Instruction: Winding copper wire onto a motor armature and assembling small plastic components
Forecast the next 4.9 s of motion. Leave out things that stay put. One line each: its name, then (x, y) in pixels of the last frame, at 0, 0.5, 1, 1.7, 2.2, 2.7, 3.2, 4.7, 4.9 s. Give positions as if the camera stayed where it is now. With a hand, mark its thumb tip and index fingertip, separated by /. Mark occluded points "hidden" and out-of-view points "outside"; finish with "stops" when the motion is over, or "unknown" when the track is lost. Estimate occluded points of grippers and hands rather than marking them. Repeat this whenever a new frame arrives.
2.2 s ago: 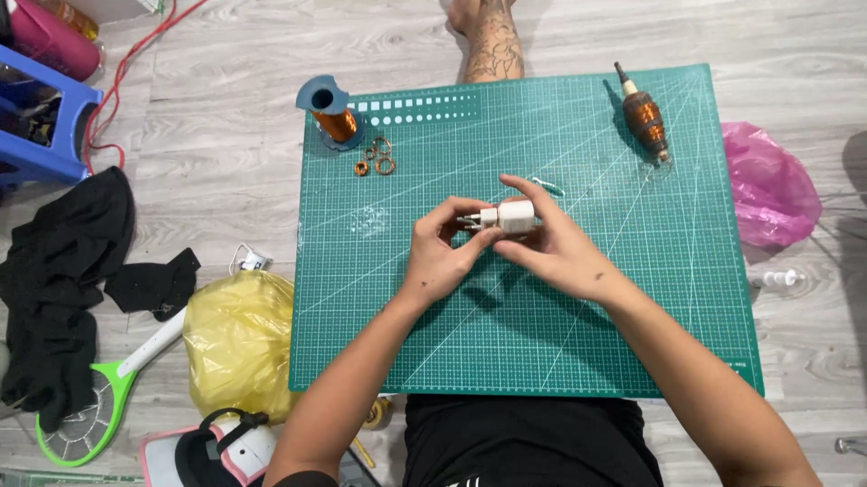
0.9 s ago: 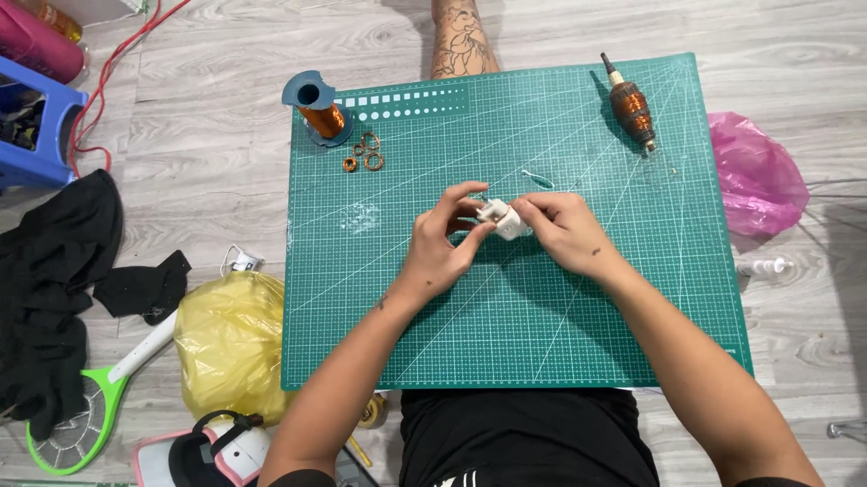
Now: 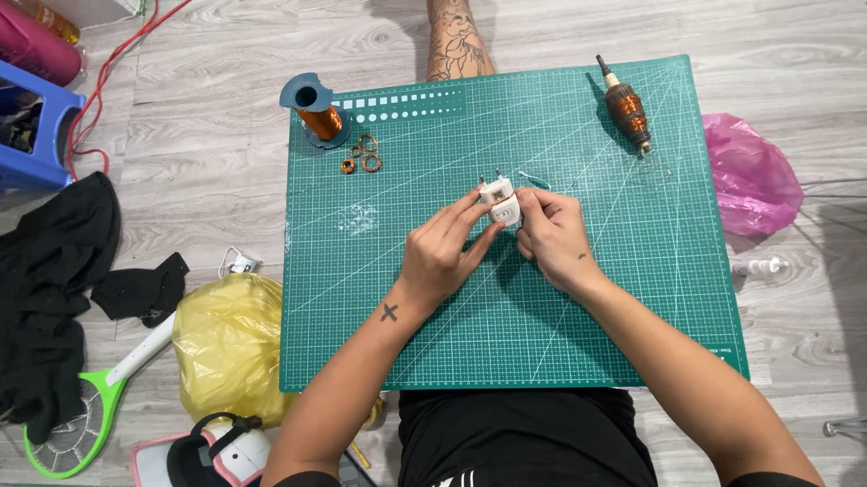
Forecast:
white plug adapter with copper wire winding: (501, 202) (497, 207) (497, 214) (513, 251) (482, 200) (509, 251) (493, 220) (478, 214) (474, 215)
left hand: (494, 221)/(485, 205) (488, 217)/(481, 210) (483, 225)/(471, 189) (479, 221)/(480, 206) (472, 211)/(466, 199) (489, 250)/(491, 236) (478, 222)/(476, 209) (471, 204)/(477, 194) (471, 206)/(483, 187)
right hand: (525, 193)/(502, 215) (522, 194)/(497, 212) (519, 198)/(501, 221) (501, 229)/(488, 236) (497, 247)/(485, 249) (511, 218)/(497, 217) (517, 202)/(501, 200) (507, 203)/(497, 199) (504, 204)/(498, 203)

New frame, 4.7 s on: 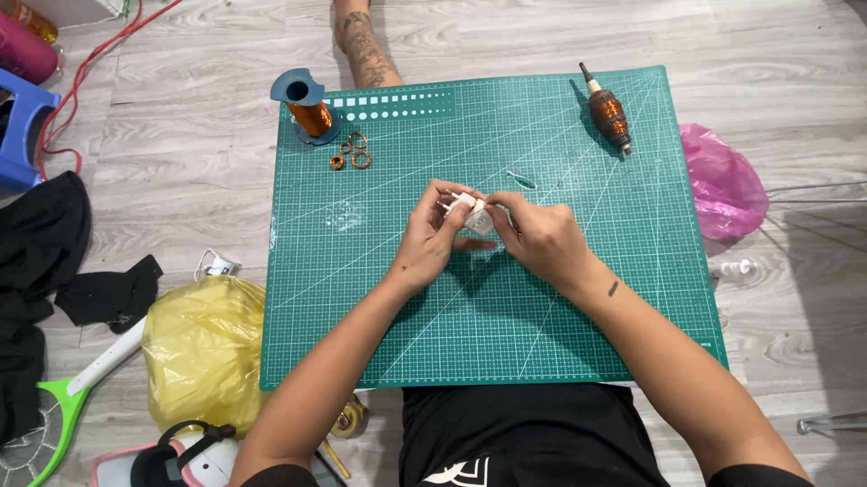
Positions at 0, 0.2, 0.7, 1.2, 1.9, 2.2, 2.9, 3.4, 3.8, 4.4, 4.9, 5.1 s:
white plug adapter with copper wire winding: (471, 212) (468, 213) (467, 205) (470, 214) (477, 226) (473, 215) (473, 221) (484, 247) (472, 215) (480, 239) (472, 213) (485, 243)
left hand: (465, 202)/(471, 193) (466, 203)/(477, 186) (457, 203)/(473, 192) (454, 205)/(473, 205) (476, 226)/(478, 222) (467, 214)/(471, 213) (462, 208)/(466, 210) (476, 248)/(480, 236) (467, 222)/(464, 212) (469, 241)/(472, 231) (468, 216)/(468, 209) (477, 242)/(479, 235)
right hand: (500, 202)/(490, 198) (497, 203)/(491, 202) (499, 202)/(493, 203) (496, 209)/(491, 212) (498, 225)/(496, 222) (488, 227)/(482, 221) (499, 226)/(503, 226) (512, 212)/(512, 204) (489, 228)/(493, 226) (507, 205)/(507, 204) (487, 232)/(489, 230) (504, 213)/(501, 208)

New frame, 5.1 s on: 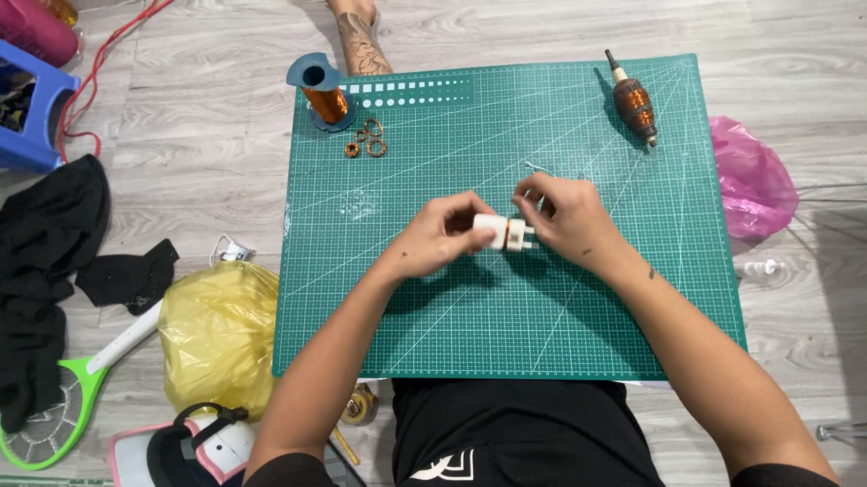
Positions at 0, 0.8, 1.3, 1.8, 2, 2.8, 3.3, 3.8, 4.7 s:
white plug adapter with copper wire winding: (500, 233) (499, 243) (475, 186) (493, 244) (482, 208) (481, 228) (482, 206) (485, 210) (476, 201)
left hand: (493, 232)/(494, 224) (489, 241)/(499, 227) (471, 191)/(474, 177) (484, 243)/(493, 229) (477, 220)/(468, 206) (475, 232)/(470, 220) (480, 211)/(484, 185) (478, 202)/(501, 208) (479, 195)/(490, 201)
right hand: (520, 202)/(518, 197) (521, 198)/(515, 194) (507, 224)/(501, 220) (518, 204)/(512, 202) (514, 212)/(512, 211) (511, 215)/(510, 215) (508, 220)/(508, 221) stops

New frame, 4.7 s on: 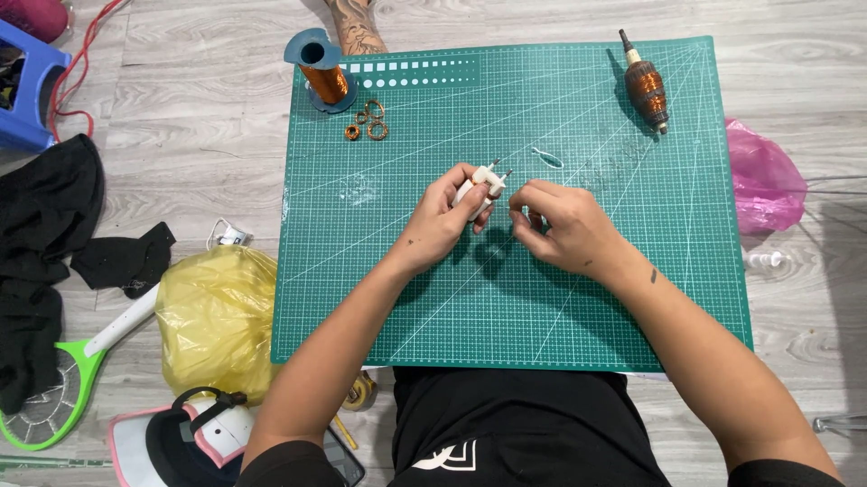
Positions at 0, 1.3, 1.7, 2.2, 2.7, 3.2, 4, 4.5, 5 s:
white plug adapter with copper wire winding: (480, 189) (462, 174) (459, 171) (464, 175) (466, 176) (472, 179) (465, 172) (458, 168) (449, 168)
left hand: (483, 184)/(494, 190) (468, 168)/(470, 163) (458, 163)/(461, 158) (464, 167)/(467, 161) (467, 169)/(470, 162) (477, 175)/(477, 164) (469, 169)/(470, 158) (463, 163)/(463, 153) (454, 163)/(457, 154)
right hand: (514, 209)/(517, 214) (510, 214)/(507, 178) (520, 196)/(514, 183) (524, 192)/(518, 179) (529, 185)/(523, 185) (540, 179)/(538, 176) (532, 185)/(521, 185) (534, 197)/(519, 190) (517, 195)/(530, 206)

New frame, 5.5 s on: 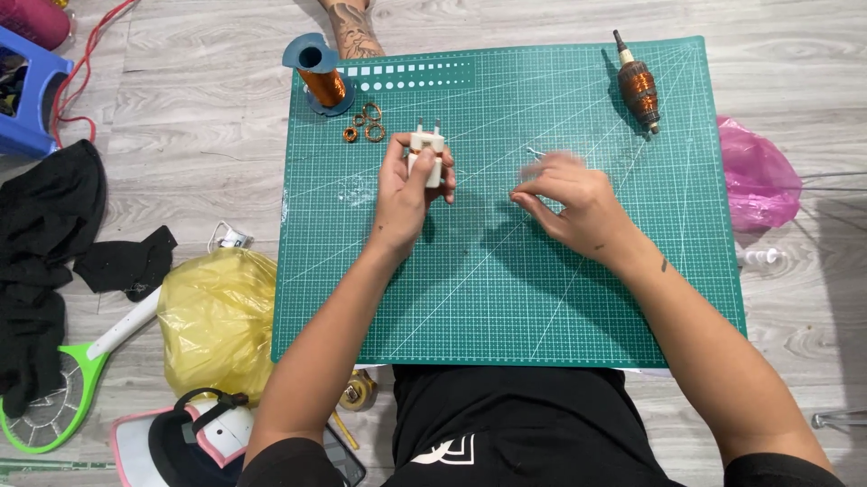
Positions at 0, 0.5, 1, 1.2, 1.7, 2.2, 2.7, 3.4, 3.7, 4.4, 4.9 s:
white plug adapter with copper wire winding: (425, 158) (391, 147) (438, 167) (462, 179) (470, 189) (469, 193) (457, 198) (467, 217) (461, 206) (448, 200) (456, 203)
left hand: (426, 148)/(430, 140) (391, 135)/(393, 129) (448, 163)/(447, 154) (472, 177)/(471, 167) (480, 187)/(491, 167) (467, 182)/(492, 160) (492, 202)/(468, 188) (478, 176)/(493, 182) (496, 209)/(495, 204) (484, 207)/(478, 193) (489, 208)/(473, 188)
right hand: (516, 189)/(516, 198) (527, 184)/(519, 188) (498, 211)/(499, 177) (498, 208)/(501, 190) (518, 193)/(515, 196) (525, 192)/(520, 196) (524, 193)/(515, 196) (519, 198)/(512, 198) (516, 203)/(509, 202) (518, 195)/(516, 196) (513, 200)/(506, 199)

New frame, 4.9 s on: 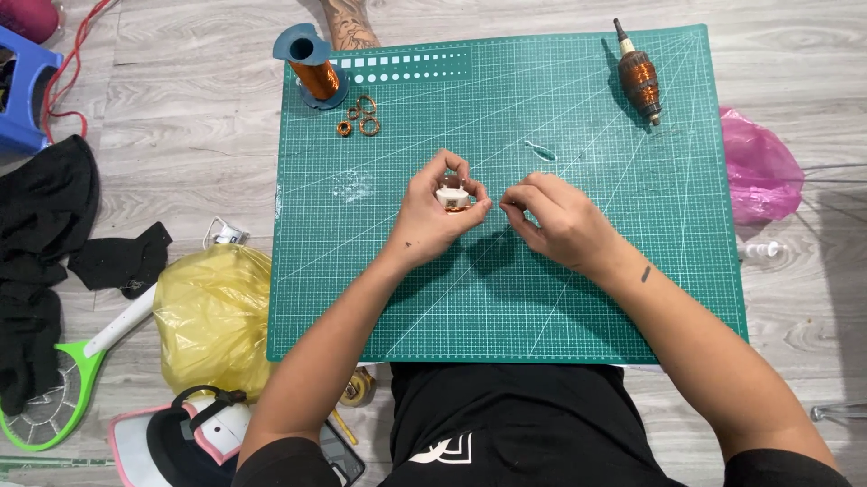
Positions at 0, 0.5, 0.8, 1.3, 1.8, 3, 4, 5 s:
white plug adapter with copper wire winding: (452, 199) (452, 195) (440, 188) (454, 201) (451, 199) (458, 202) (474, 191) (479, 196)
left hand: (486, 203)/(469, 183) (484, 197)/(465, 179) (475, 187)/(455, 173) (486, 203)/(469, 189) (484, 201)/(467, 189) (463, 189)/(476, 175) (470, 176)/(485, 150) (485, 191)/(508, 156)
right hand: (510, 195)/(503, 195) (490, 213)/(496, 214) (503, 202)/(512, 205) (500, 201)/(495, 199) (506, 196)/(502, 199) (521, 190)/(516, 191) (531, 180)/(529, 184) (515, 199)/(512, 197)

